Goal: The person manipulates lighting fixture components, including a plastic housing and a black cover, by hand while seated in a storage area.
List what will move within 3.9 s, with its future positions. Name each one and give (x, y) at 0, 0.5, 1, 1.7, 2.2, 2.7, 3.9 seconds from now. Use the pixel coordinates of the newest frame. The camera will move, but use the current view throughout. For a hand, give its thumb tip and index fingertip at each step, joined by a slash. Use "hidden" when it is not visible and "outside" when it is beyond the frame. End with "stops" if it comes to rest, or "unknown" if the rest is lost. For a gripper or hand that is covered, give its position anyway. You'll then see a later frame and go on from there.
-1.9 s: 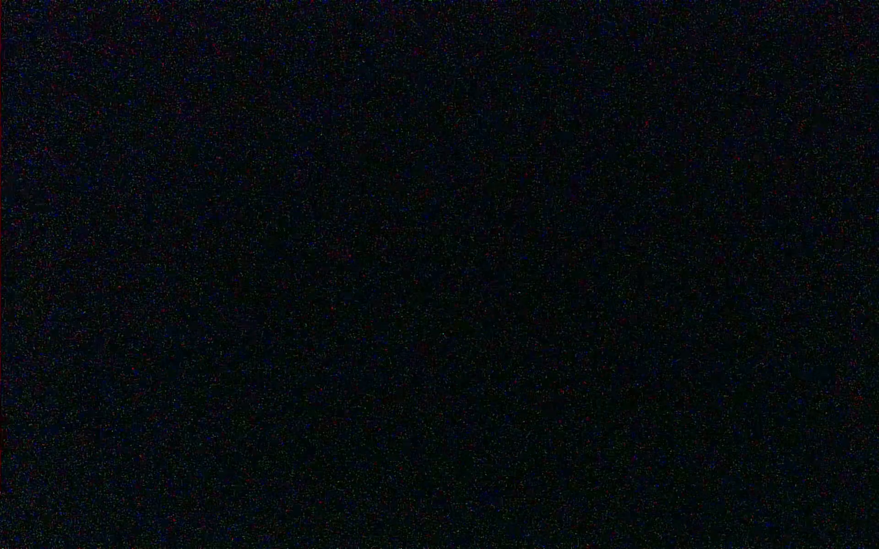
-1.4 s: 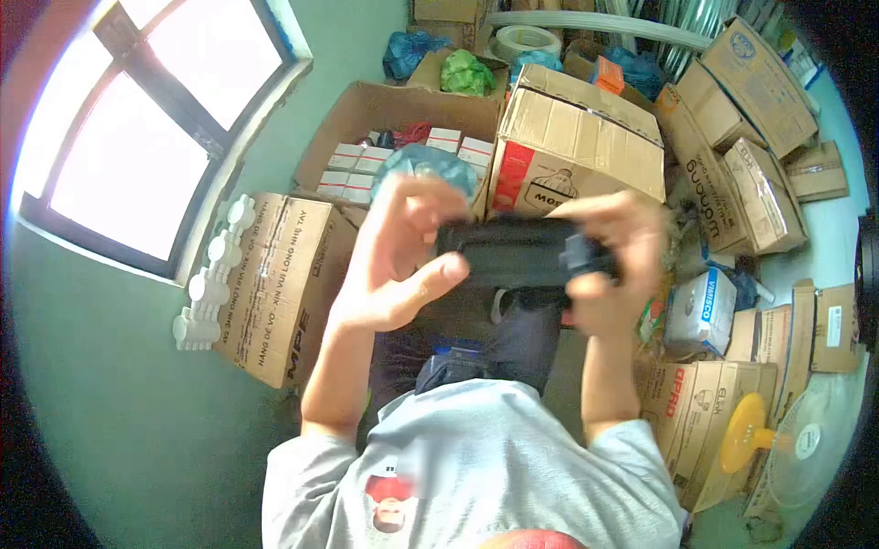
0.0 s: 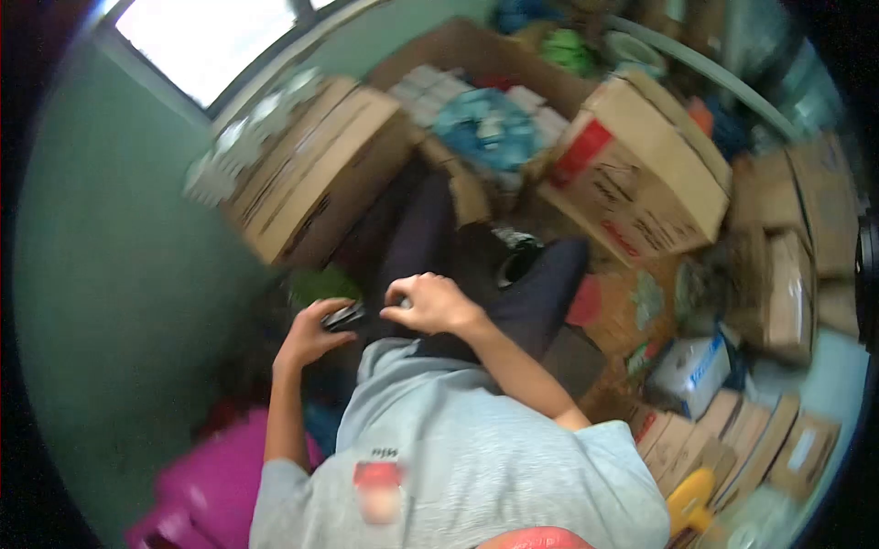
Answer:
black cloth cover with white strap: (407, 302) (622, 221) (622, 216) (577, 245) (586, 253) (564, 237) (600, 235)
small black device: (343, 317) (560, 229) (585, 224) (449, 302) (439, 301) (423, 282) (423, 282)
left hand: (330, 352)/(325, 321) (595, 217)/(591, 205) (605, 205)/(602, 199) (463, 290)/(447, 295) (453, 287)/(448, 292) (452, 297)/(450, 302) (416, 290)/(413, 295)
right hand: (355, 336)/(363, 323) (617, 212)/(610, 214) (635, 217)/(631, 212) (564, 223)/(556, 218) (576, 232)/(573, 229) (563, 219)/(559, 217) (616, 217)/(604, 222)

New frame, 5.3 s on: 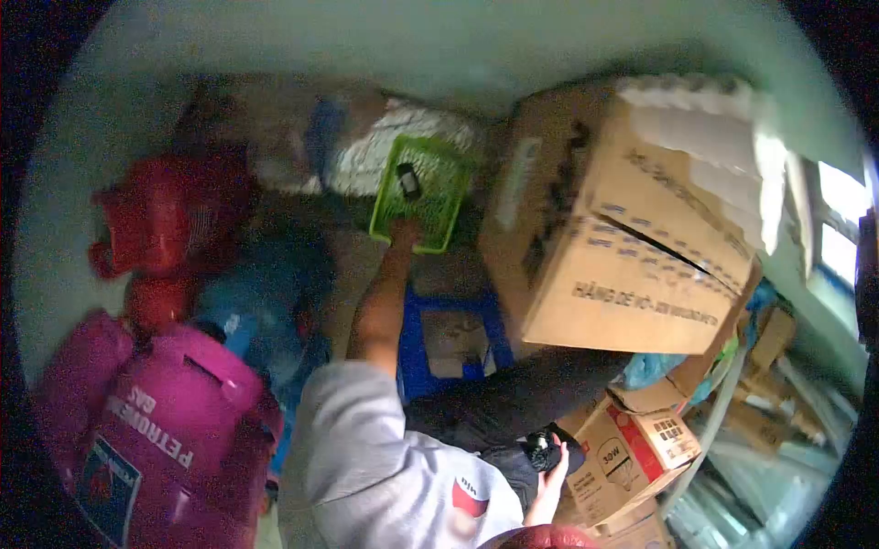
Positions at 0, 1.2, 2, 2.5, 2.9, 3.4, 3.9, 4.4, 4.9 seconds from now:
black cloth cover with white strap: (541, 450) (629, 526) (597, 526) (586, 504) (606, 491) (608, 499) (602, 514) (610, 538) (604, 538)
round white plastic housing: hidden (663, 484) (641, 518) (588, 511) (586, 492) (597, 497) (592, 509) (610, 533) (607, 530)
left hand: (409, 210)/(415, 210) (680, 483)/(684, 473) (642, 526)/(656, 507) (573, 510)/(604, 498) (603, 498)/(623, 498) (602, 503)/(620, 492) (589, 521)/(610, 508) (592, 538)/(613, 543) (587, 535)/(609, 541)
right hand: (568, 442)/(556, 433) (618, 530)/(636, 524) (607, 530)/(619, 522) (592, 509)/(600, 504) (593, 491)/(600, 485) (603, 507)/(614, 490) (600, 513)/(613, 499) (606, 543)/(628, 519) (603, 541)/(625, 518)

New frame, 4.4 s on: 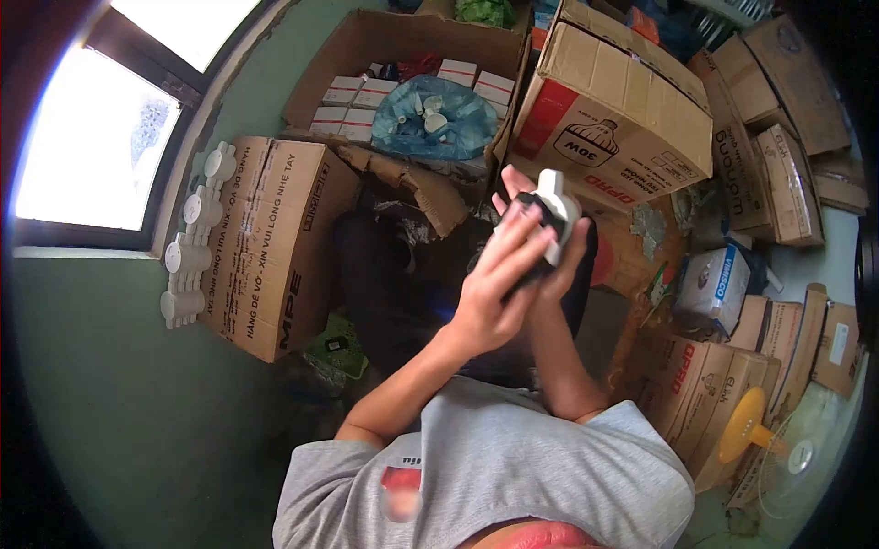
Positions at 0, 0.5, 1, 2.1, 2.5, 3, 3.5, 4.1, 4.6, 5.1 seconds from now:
black cloth cover with white strap: (530, 233) (545, 238) (518, 242) (543, 233) (560, 237) (546, 265) (534, 278) (575, 277) (550, 275) (540, 234)
round white plastic housing: (556, 214) (562, 217) (544, 215) (556, 214) (573, 213) (583, 210) (590, 228) (597, 227) (619, 203) (567, 218)
left hand: (523, 273)/(541, 225) (524, 277)/(549, 228) (498, 258)/(517, 211) (524, 273)/(554, 235) (532, 277)/(558, 227) (519, 286)/(553, 265) (509, 283)/(553, 271) (551, 311)/(592, 288) (517, 283)/(554, 259) (554, 288)/(580, 261)
right hand: (580, 221)/(532, 178) (593, 218)/(541, 179) (574, 212)/(541, 179) (584, 217)/(531, 180) (595, 219)/(560, 173) (626, 210)/(589, 171) (627, 209)/(589, 174) (645, 222)/(604, 184) (664, 221)/(642, 163) (584, 214)/(545, 206)

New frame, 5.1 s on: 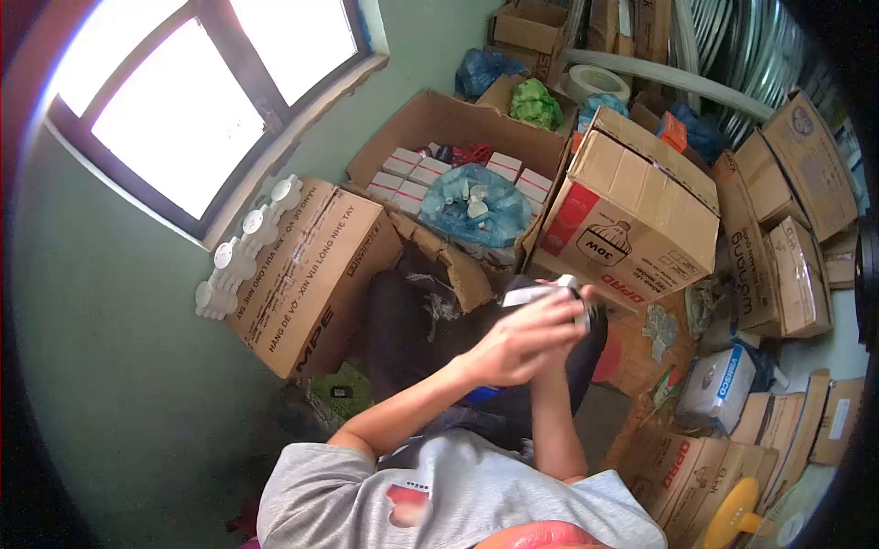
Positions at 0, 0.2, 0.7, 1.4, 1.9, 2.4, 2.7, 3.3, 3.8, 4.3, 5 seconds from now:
black cloth cover with white strap: (547, 302) (539, 285) (499, 288) (536, 298) (556, 300) (555, 297) (544, 276) (497, 284) (487, 286) (485, 295) (488, 287)
round white plastic housing: (574, 299) (567, 292) (560, 310) (562, 293) (557, 317) (565, 300) (551, 309) (482, 303) (478, 309) (464, 305) (471, 292)
left hand: (552, 348)/(576, 327) (542, 325)/(561, 292) (538, 327)/(560, 312) (546, 334)/(574, 316) (524, 334)/(556, 318) (533, 336)/(549, 311) (534, 324)/(545, 288) (477, 291)/(487, 282) (472, 288)/(495, 267) (451, 288)/(492, 262) (461, 275)/(470, 262)
right hand: (588, 297)/(557, 287) (573, 292)/(553, 270) (529, 292)/(505, 261) (585, 280)/(556, 240) (587, 290)/(567, 260) (575, 295)/(551, 272) (563, 303)/(556, 267) (524, 300)/(510, 273) (499, 307)/(500, 270) (479, 302)/(490, 258) (490, 304)/(496, 264)

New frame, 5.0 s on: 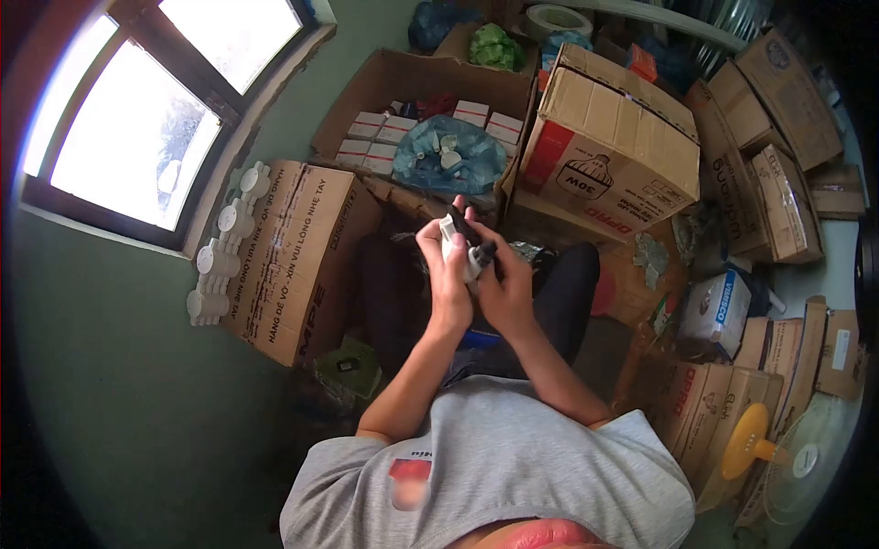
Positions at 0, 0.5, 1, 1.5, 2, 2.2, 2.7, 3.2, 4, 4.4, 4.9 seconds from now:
black cloth cover with white strap: (472, 240) (488, 226) (525, 244) (493, 225) (494, 205) (492, 197) (485, 234) (489, 241) (511, 255) (509, 244) (504, 249)
round white plastic housing: (456, 247) (475, 236) (512, 216) (470, 217) (489, 243) (488, 239) (476, 203) (484, 201) (505, 212) (490, 204) (500, 218)
left hand: (444, 232)/(450, 217) (450, 226)/(463, 232) (480, 218)/(488, 225) (459, 204)/(480, 200) (473, 209)/(488, 216) (463, 206)/(475, 223) (452, 178)/(464, 198) (456, 182)/(471, 197) (465, 192)/(490, 186) (453, 193)/(476, 185) (474, 193)/(484, 196)
right hand: (478, 257)/(477, 216) (492, 240)/(495, 207) (532, 236)/(521, 226) (502, 233)/(507, 199) (501, 222)/(488, 213) (502, 219)/(492, 205) (501, 231)/(490, 212) (487, 250)/(483, 222) (511, 222)/(487, 232) (516, 223)/(511, 216) (513, 212)/(501, 202)

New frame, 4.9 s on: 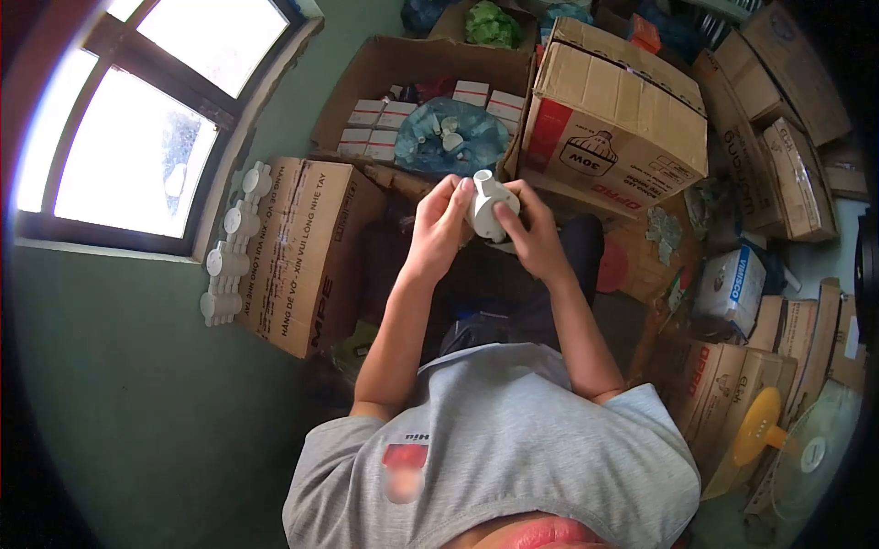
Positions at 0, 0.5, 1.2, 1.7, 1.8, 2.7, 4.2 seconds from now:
black cloth cover with white strap: (497, 239) (484, 221) (476, 208) (515, 202) (539, 229) (507, 240) (326, 228)
round white plastic housing: (492, 207) (561, 184) (530, 195) (522, 238) (536, 199) (552, 197) (314, 207)
left hand: (463, 184)/(474, 186) (464, 240)/(457, 217) (496, 228)/(489, 186) (511, 227)/(505, 186) (524, 252)/(536, 214) (487, 264)/(502, 244) (322, 202)/(307, 217)
right hand: (503, 202)/(493, 190) (583, 178)/(545, 167) (562, 186)/(530, 172) (555, 200)/(523, 179) (579, 195)/(536, 171) (598, 188)/(542, 161) (453, 251)/(452, 229)

